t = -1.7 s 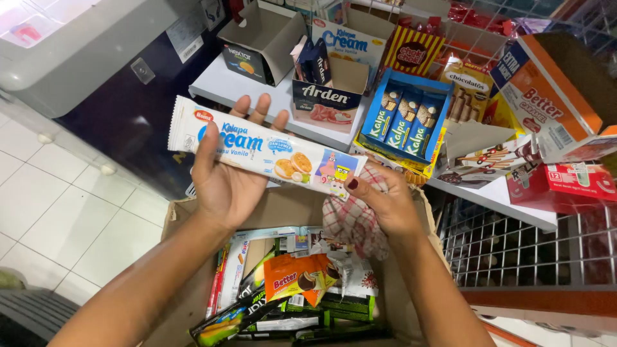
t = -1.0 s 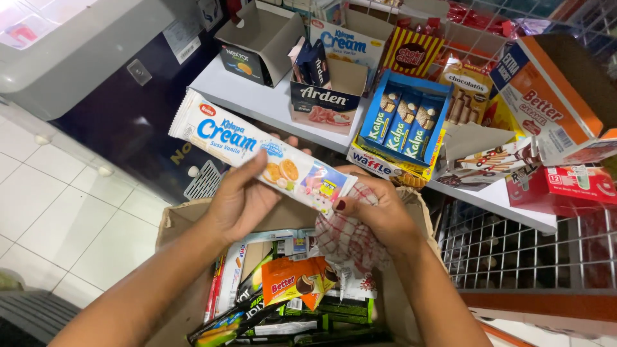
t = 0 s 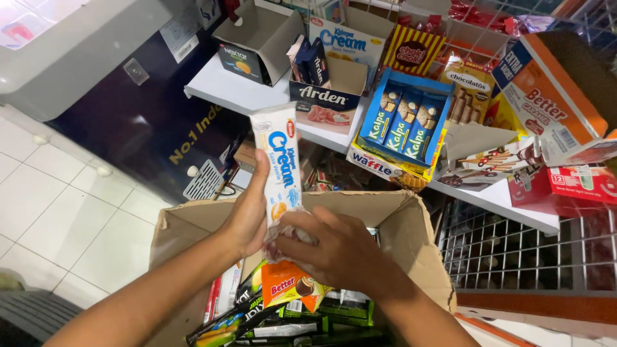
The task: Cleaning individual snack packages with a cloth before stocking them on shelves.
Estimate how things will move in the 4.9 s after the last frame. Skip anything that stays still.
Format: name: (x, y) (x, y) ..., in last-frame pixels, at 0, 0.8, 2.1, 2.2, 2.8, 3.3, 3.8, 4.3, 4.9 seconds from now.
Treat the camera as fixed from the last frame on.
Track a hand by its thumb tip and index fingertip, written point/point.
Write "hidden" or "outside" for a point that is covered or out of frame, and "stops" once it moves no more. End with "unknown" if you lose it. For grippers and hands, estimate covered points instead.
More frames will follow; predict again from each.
white Klapa Cream biscuit pack: (279, 175) (299, 209) (299, 179) (303, 192) (301, 188) (304, 213) (297, 203) (272, 166) (255, 149)
red and white checkered cloth: (287, 241) (333, 193) (312, 225) (298, 250) (299, 231) (391, 178) (341, 196) (275, 248) (310, 253)
left hand: (255, 155)/(299, 162) (288, 179)/(328, 192) (293, 182)/(299, 147) (290, 179)/(310, 157) (289, 180)/(310, 153) (305, 207)/(332, 181) (291, 193)/(318, 171) (255, 161)/(266, 124) (249, 157)/(255, 118)
right hand: (291, 260)/(282, 247) (315, 218)/(315, 205) (291, 240)/(309, 208) (283, 261)/(289, 236) (288, 254)/(283, 235) (381, 171)/(395, 158) (312, 207)/(319, 194) (263, 276)/(264, 248) (291, 245)/(293, 216)

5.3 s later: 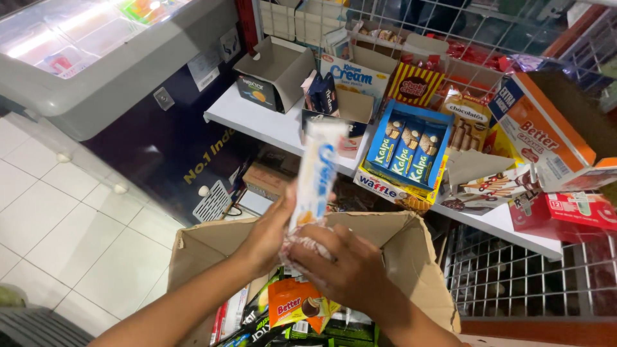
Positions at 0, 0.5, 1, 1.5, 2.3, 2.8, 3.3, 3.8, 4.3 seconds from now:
white Klapa Cream biscuit pack: (313, 193) (322, 216) (325, 221) (293, 186) (318, 215) (299, 195) (321, 233) (257, 181) (308, 224)
red and white checkered cloth: (307, 251) (339, 225) (375, 209) (301, 255) (331, 229) (299, 254) (375, 209) (338, 223) (322, 250)
left hand: (289, 190)/(316, 178) (315, 212)/(334, 200) (319, 217)/(339, 211) (270, 177)/(292, 161) (305, 208)/(324, 193) (279, 186)/(299, 169) (315, 218)/(334, 204) (241, 170)/(255, 155) (297, 202)/(322, 195)
right hand: (301, 262)/(299, 247) (330, 232)/(335, 216) (356, 212)/(365, 196) (296, 282)/(282, 268) (312, 247)/(311, 231) (302, 292)/(282, 264) (357, 208)/(370, 188) (329, 229)/(339, 207) (301, 261)/(317, 236)

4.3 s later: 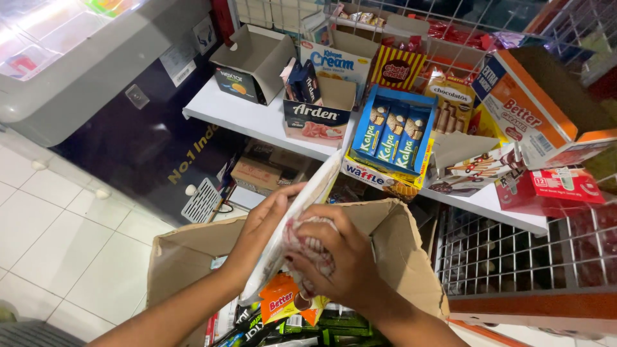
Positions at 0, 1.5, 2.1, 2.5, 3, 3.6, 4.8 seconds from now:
white Klapa Cream biscuit pack: (294, 220) (293, 216) (290, 200) (301, 217) (294, 225) (301, 234) (301, 22)
red and white checkered cloth: (308, 246) (321, 229) (274, 272) (374, 188) (376, 198) (377, 199) (306, 234)
left hand: (281, 198)/(307, 189) (283, 198)/(305, 190) (269, 188)/(293, 173) (290, 204)/(308, 192) (292, 214)/(311, 199) (306, 265)/(314, 219) (302, 16)/(292, 9)
right hand: (288, 258)/(302, 232) (301, 239)/(315, 209) (270, 296)/(260, 282) (367, 179)/(378, 159) (362, 196)/(369, 184) (367, 194)/(377, 186) (303, 251)/(305, 233)

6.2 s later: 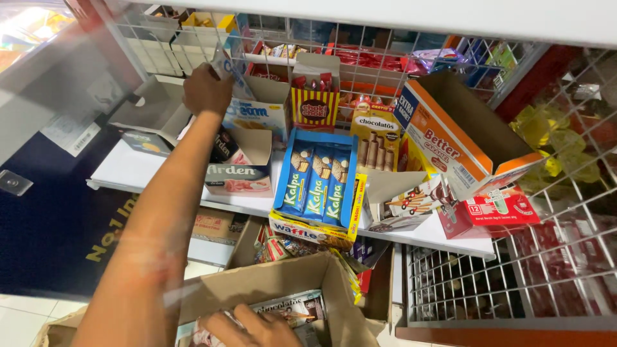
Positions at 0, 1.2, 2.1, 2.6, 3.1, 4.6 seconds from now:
white Klapa Cream biscuit pack: (231, 69) (227, 89) stops
red and white checkered cloth: (212, 333) (286, 272) (278, 282) (271, 289) (266, 292) outside
white Klapa Cream biscuit pack: hidden (209, 344) (209, 344) outside (214, 342) outside
left hand: (230, 76)/(218, 76) (194, 186)/(200, 166) outside/(273, 334) outside outside outside
right hand: (223, 346)/(208, 322) (266, 283)/(276, 260) (276, 312)/(268, 285) (272, 316)/(260, 292) (268, 318)/(255, 294) outside

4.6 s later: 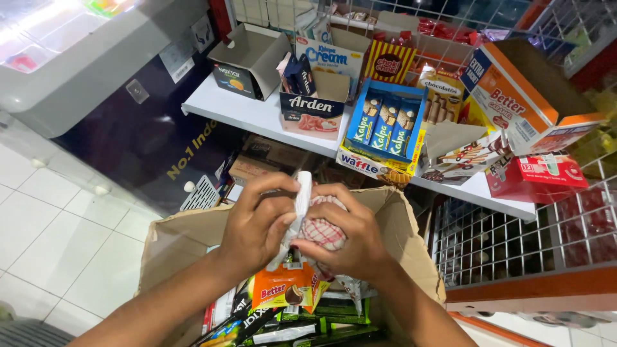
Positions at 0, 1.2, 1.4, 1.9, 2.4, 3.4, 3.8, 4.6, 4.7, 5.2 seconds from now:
red and white checkered cloth: (322, 227) (327, 229) (316, 230) (347, 201) (330, 203) (313, 202) (287, 207) (301, 215) (332, 187) (336, 211)
white Klapa Cream biscuit pack: (294, 220) (297, 181) (305, 176) (321, 203) (302, 189) (278, 190) (246, 171) (285, 181) (291, 183) (313, 165)
left hand: (300, 211)/(294, 204) (211, 157)/(229, 145) (298, 205)/(291, 158) (313, 209)/(326, 178) (289, 186)/(307, 162) (272, 201)/(280, 172) (255, 171)/(259, 138) (270, 173)/(285, 146) (274, 180)/(293, 158) (280, 183)/(257, 133)
right hand: (296, 249)/(308, 217) (290, 244)/(300, 221) (289, 243)/(310, 210) (336, 197)/(348, 186) (302, 219)/(314, 199) (288, 245)/(309, 197) (287, 243)/(279, 214) (293, 237)/(283, 217) (319, 199)/(325, 178) (307, 217)/(321, 198)

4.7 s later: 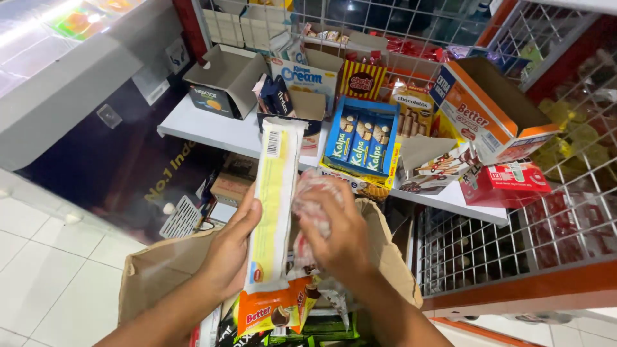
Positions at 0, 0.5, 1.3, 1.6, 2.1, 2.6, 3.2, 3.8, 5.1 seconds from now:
red and white checkered cloth: (313, 207) (319, 232) (280, 248) (321, 215) (308, 258) (288, 240) (314, 278) (289, 267) (311, 242)
white Klapa Cream biscuit pack: (274, 204) (293, 186) (272, 195) (261, 194) (264, 229) (271, 247) (247, 198) (249, 217) (270, 200)
left hand: (256, 204)/(275, 180) (262, 208)/(237, 159) (257, 202)/(276, 174) (256, 201)/(273, 182) (260, 196)/(274, 176) (259, 199)/(286, 185) (137, 170)/(166, 136) (214, 175)/(246, 160) (247, 193)/(237, 155)
right hand: (301, 220)/(306, 198) (290, 239)/(304, 219) (277, 266)/(266, 249) (312, 220)/(315, 198) (280, 271)/(283, 244) (278, 265)/(271, 249) (297, 259)/(293, 234) (273, 312)/(277, 282) (281, 251)/(293, 233)

